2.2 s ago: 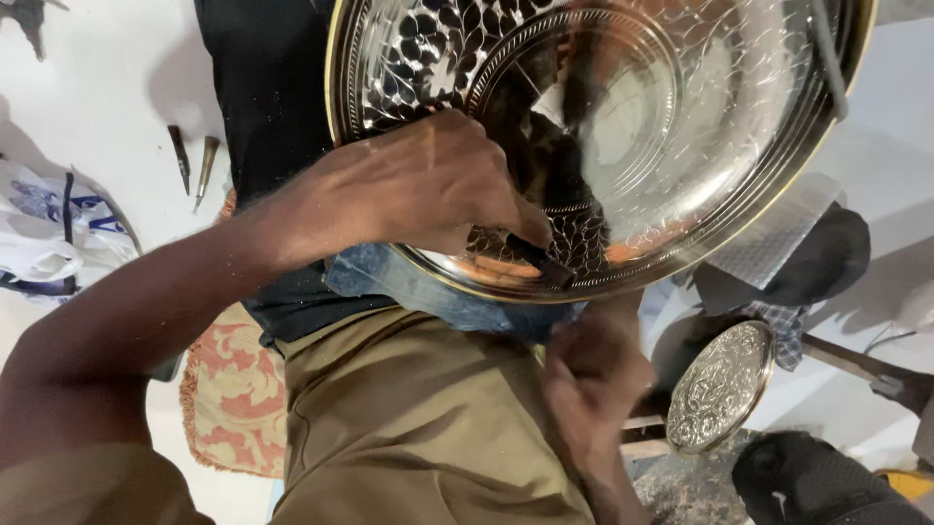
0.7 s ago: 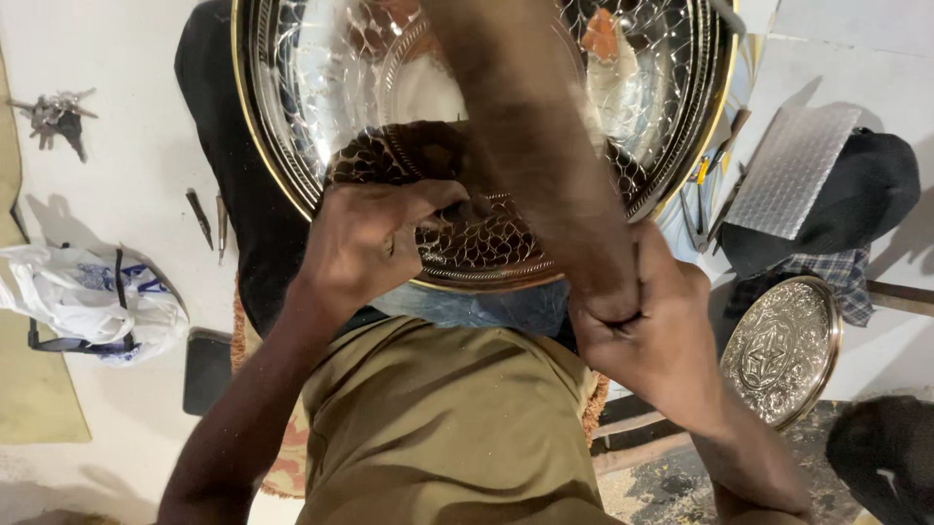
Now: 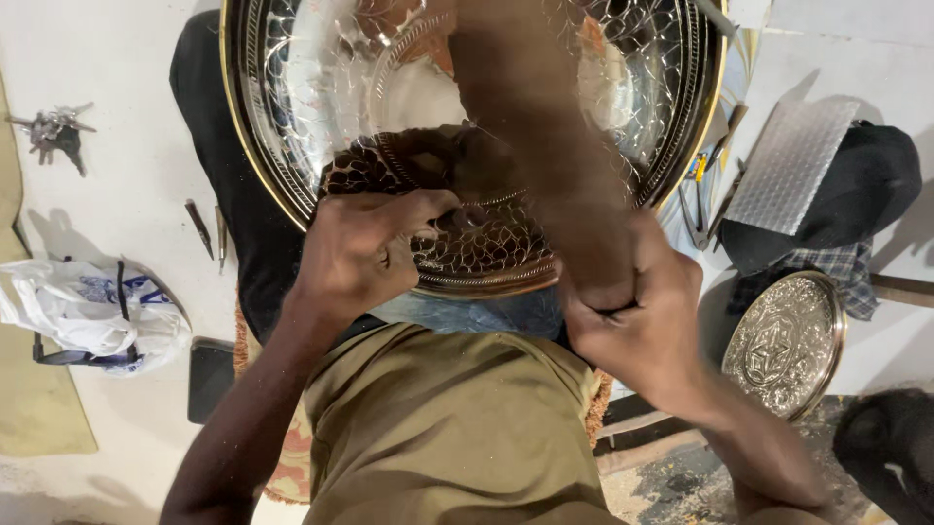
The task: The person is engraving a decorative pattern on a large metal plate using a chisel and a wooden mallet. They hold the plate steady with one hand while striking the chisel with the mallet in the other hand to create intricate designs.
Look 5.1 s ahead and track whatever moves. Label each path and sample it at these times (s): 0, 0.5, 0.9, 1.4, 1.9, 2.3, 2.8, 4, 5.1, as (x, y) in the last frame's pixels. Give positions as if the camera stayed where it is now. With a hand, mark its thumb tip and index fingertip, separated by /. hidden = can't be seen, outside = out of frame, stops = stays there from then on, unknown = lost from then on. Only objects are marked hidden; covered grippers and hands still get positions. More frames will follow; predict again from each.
wooden mallet: (543, 131) (637, 129) (429, 143) (411, 136) (460, 134) (430, 184) (419, 172) (412, 171) (705, 139)
small metal chisel: (455, 220) (453, 218) (434, 220) (447, 223) (459, 227) hidden hidden hidden (420, 189)
left hand: (400, 239)/(435, 198) (398, 244)/(436, 195) (393, 235)/(427, 199) (393, 233)/(435, 197) (406, 239)/(443, 203) (402, 242)/(451, 206) (409, 241)/(450, 213) (409, 239)/(443, 215) (420, 204)/(428, 181)
right hand: (581, 300)/(597, 232) (578, 291)/(597, 251) (570, 298)/(580, 248) (567, 280)/(587, 217) (546, 288)/(563, 243) (597, 303)/(598, 258) (591, 290)/(592, 237) (586, 309)/(606, 250) (549, 293)/(572, 266)

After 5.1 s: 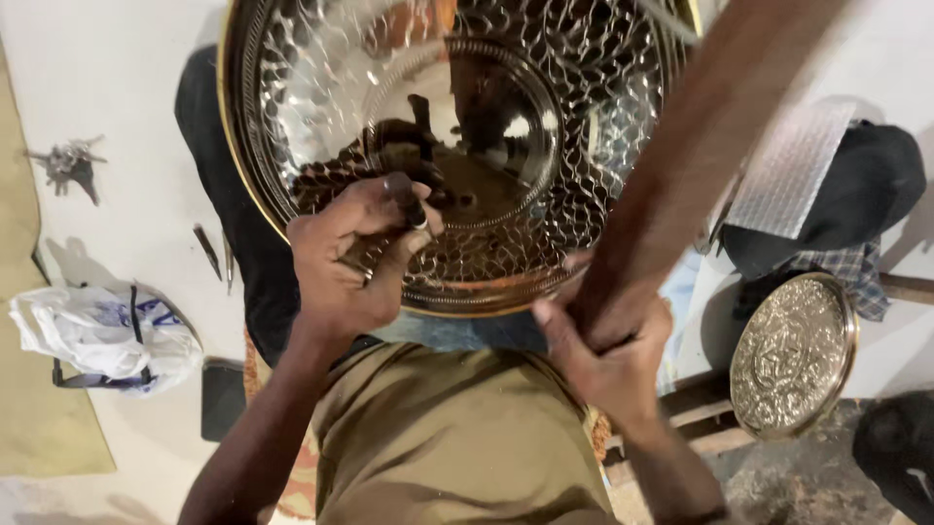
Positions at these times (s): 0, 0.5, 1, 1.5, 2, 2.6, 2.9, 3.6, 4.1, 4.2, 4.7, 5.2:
wooden mallet: (693, 153) (461, 175) (397, 200) (539, 160) (537, 176) (447, 249) (407, 226) (465, 155) (465, 190) (498, 141) (453, 201) (452, 197)
small metal chisel: (413, 211) (439, 241) (426, 237) (411, 233) (451, 266) hidden hidden (441, 246) (472, 262) stops
left hand: (414, 226)/(420, 204) (388, 247)/(433, 213) (385, 238)/(428, 213) (404, 234)/(412, 240) (411, 284)/(451, 242) (415, 300)/(433, 253) (416, 308)/(425, 258) (431, 263)/(446, 232) (442, 290)/(466, 243) (441, 291)/(467, 244) (433, 284)/(464, 246) (433, 284)/(462, 235)
right hand: (545, 308)/(567, 281) (556, 320)/(588, 268) (584, 321)/(591, 270) (551, 302)/(583, 280) (561, 323)/(591, 282) (609, 295)/(596, 257) (599, 313)/(580, 259) (567, 312)/(570, 258) (596, 307)/(589, 250) (599, 308)/(599, 246) (626, 317)/(607, 254) (626, 310)/(607, 256)

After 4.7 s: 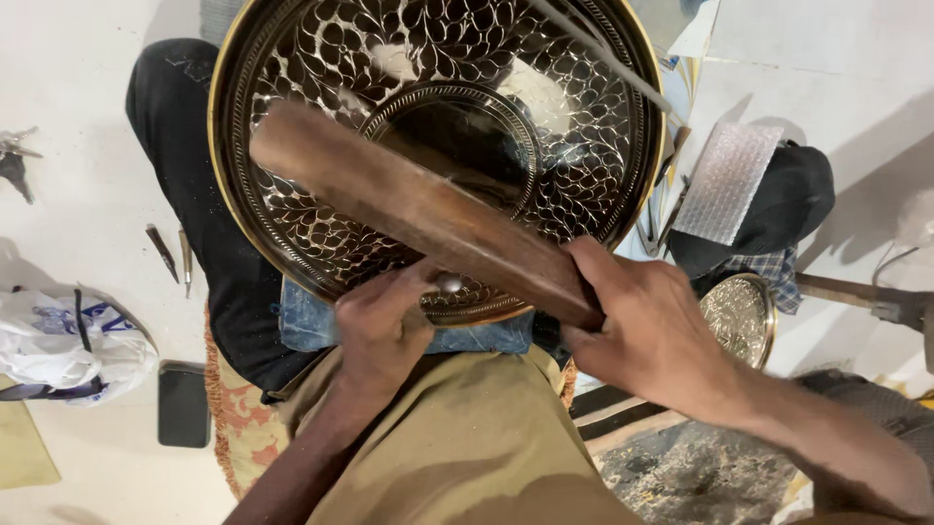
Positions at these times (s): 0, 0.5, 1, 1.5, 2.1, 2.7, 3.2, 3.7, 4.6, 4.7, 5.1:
wooden mallet: (430, 219) (429, 214) (403, 183) (400, 240) (389, 230) (369, 183) (414, 250) (408, 232) (440, 248) (471, 195) (458, 209)
small metal chisel: (444, 283) (447, 277) (437, 285) hidden hidden hidden hidden hidden hidden (414, 275) (455, 284)
left hand: (410, 296)/(441, 262) (410, 296)/(439, 252) (407, 301)/(431, 271) (408, 305)/(432, 270) (405, 302)/(426, 265) (405, 303)/(425, 267) (408, 304)/(431, 274) (409, 304)/(430, 269) (401, 304)/(428, 277) (413, 293)/(426, 267) (416, 306)/(450, 262)
right hand: (586, 328)/(572, 272) (587, 321)/(572, 273) (572, 330)/(575, 285) (584, 327)/(575, 282) (585, 326)/(567, 272) (577, 325)/(563, 278) (580, 326)/(570, 281) (577, 317)/(568, 278) (576, 342)/(574, 281) (542, 339)/(553, 289) (532, 337)/(553, 295)

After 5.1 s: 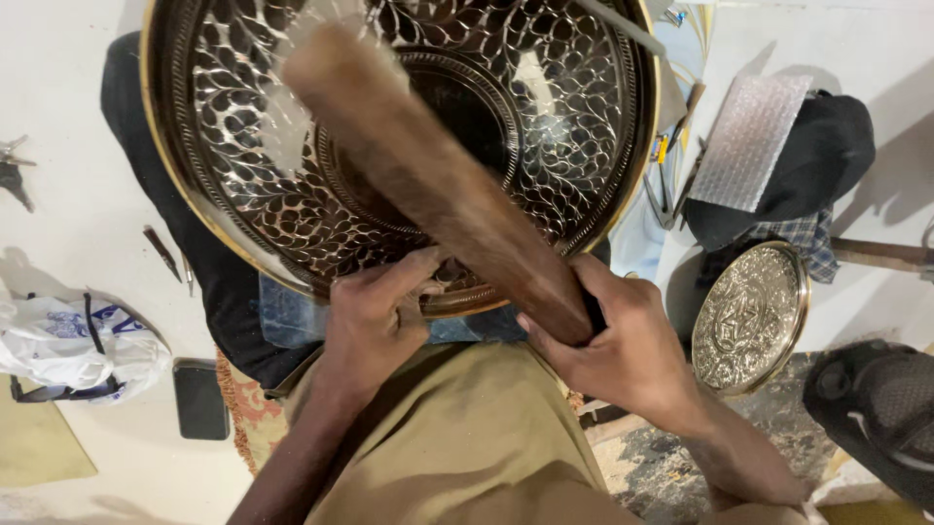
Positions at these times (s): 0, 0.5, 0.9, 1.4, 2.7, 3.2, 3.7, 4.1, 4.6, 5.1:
wooden mallet: (441, 187) (450, 167) (429, 197) (429, 222) (469, 225) (457, 261) (466, 263) (479, 200) (462, 181) (440, 265)
left hand: (405, 294)/(437, 245) (403, 290)/(433, 262) (413, 303)/(437, 265) (408, 308)/(439, 255) (397, 311)/(434, 271) (398, 301)/(435, 269) (393, 303)/(425, 274) (402, 301)/(433, 259) (408, 313)/(436, 269) (407, 313)/(431, 274)
right hand: (529, 323)/(551, 276) (561, 305)/(572, 258) (588, 325)/(576, 266) (597, 326)/(572, 263) (563, 327)/(565, 281) (587, 353)/(583, 303) (584, 348)/(582, 299) (550, 327)/(562, 298) (585, 331)/(590, 282) (589, 340)/(575, 285)

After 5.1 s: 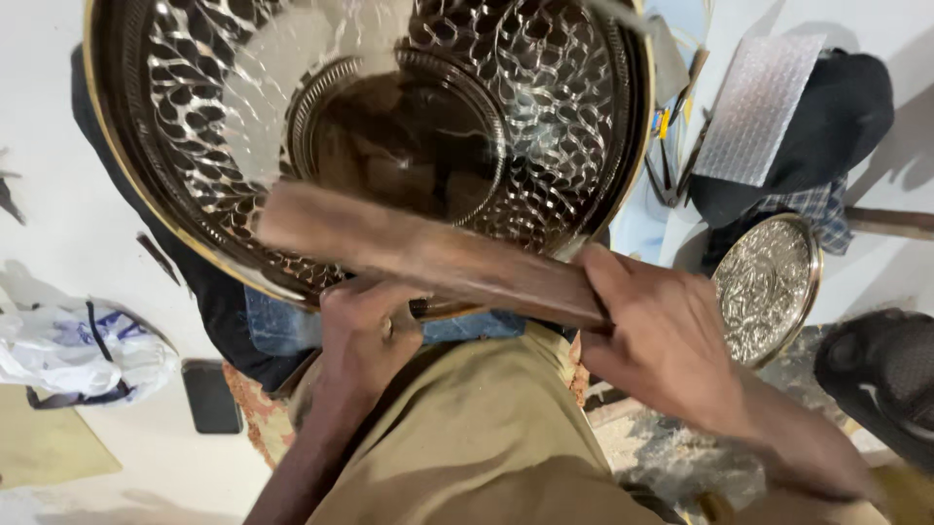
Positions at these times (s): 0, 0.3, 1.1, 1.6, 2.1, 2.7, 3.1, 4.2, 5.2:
large engraved metal plate: (379, 120) (385, 122) (394, 120) (392, 118) (394, 119) (401, 119) (403, 126) (410, 130) (424, 123)
wooden mallet: (435, 260) (438, 235) (490, 165) (417, 168) (434, 227) (442, 224) (467, 203) (561, 212) (691, 165)
small metal chisel: hidden hidden (438, 269) (444, 272) (442, 278) (447, 279) (453, 275) (389, 231) (451, 244)
left hand: (404, 310)/(426, 270) (399, 310)/(428, 265) (410, 296)/(437, 258) (410, 297)/(430, 260) (413, 306)/(432, 254) (408, 310)/(437, 253) (411, 319)/(443, 262) (390, 255)/(400, 213) (387, 251)/(442, 224)
right hand: (593, 332)/(577, 276) (573, 319)/(566, 261) (545, 324)/(571, 282) (607, 319)/(586, 263) (601, 325)/(581, 265) (588, 325)/(574, 274) (568, 323)/(570, 275) (497, 357)/(521, 326) (541, 303)/(561, 287)

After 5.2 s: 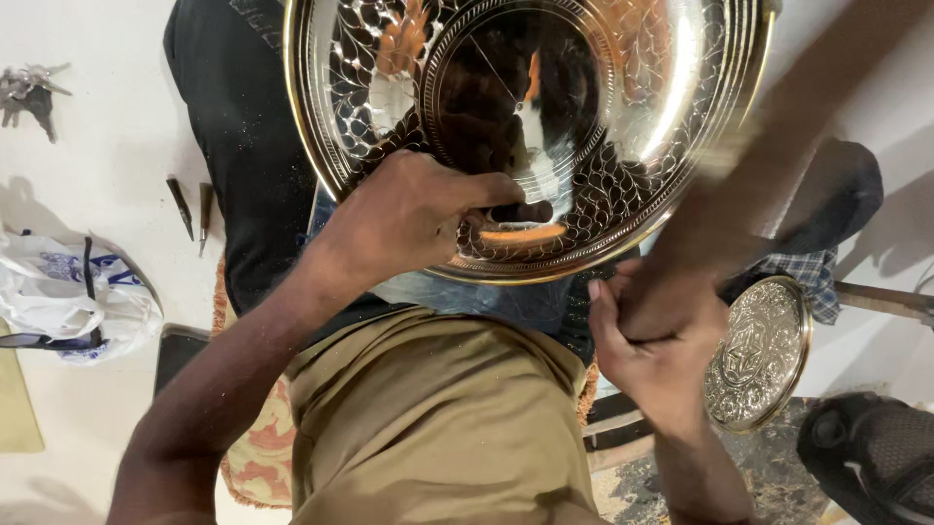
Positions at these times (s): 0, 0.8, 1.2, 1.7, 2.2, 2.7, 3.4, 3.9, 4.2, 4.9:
large engraved metal plate: (522, 88) (528, 74) (526, 75) (525, 73) (527, 76) (537, 73) (539, 69) stops
wooden mallet: (766, 160) (569, 172) (560, 182) (588, 193) (654, 179) (828, 198) (670, 161) (819, 187) (609, 182) (611, 181)
small metal chisel: (518, 213) (517, 206) (513, 213) (529, 197) (528, 201) (538, 207) stops
left hand: (449, 213)/(515, 189) (454, 215)/(520, 189) (450, 218)/(513, 200) (457, 207)/(520, 181) (467, 202)/(542, 176) (469, 193)/(548, 180) (474, 190)/(552, 187) (473, 185)/(558, 181) stops
right hand: (591, 292)/(616, 275) (592, 300)/(621, 269) (587, 305)/(617, 267) (585, 310)/(611, 287) (556, 305)/(589, 286) (610, 288)/(638, 272) (606, 287)/(630, 270) (600, 285)/(629, 269) (605, 299)/(633, 277) (602, 298)/(630, 275)

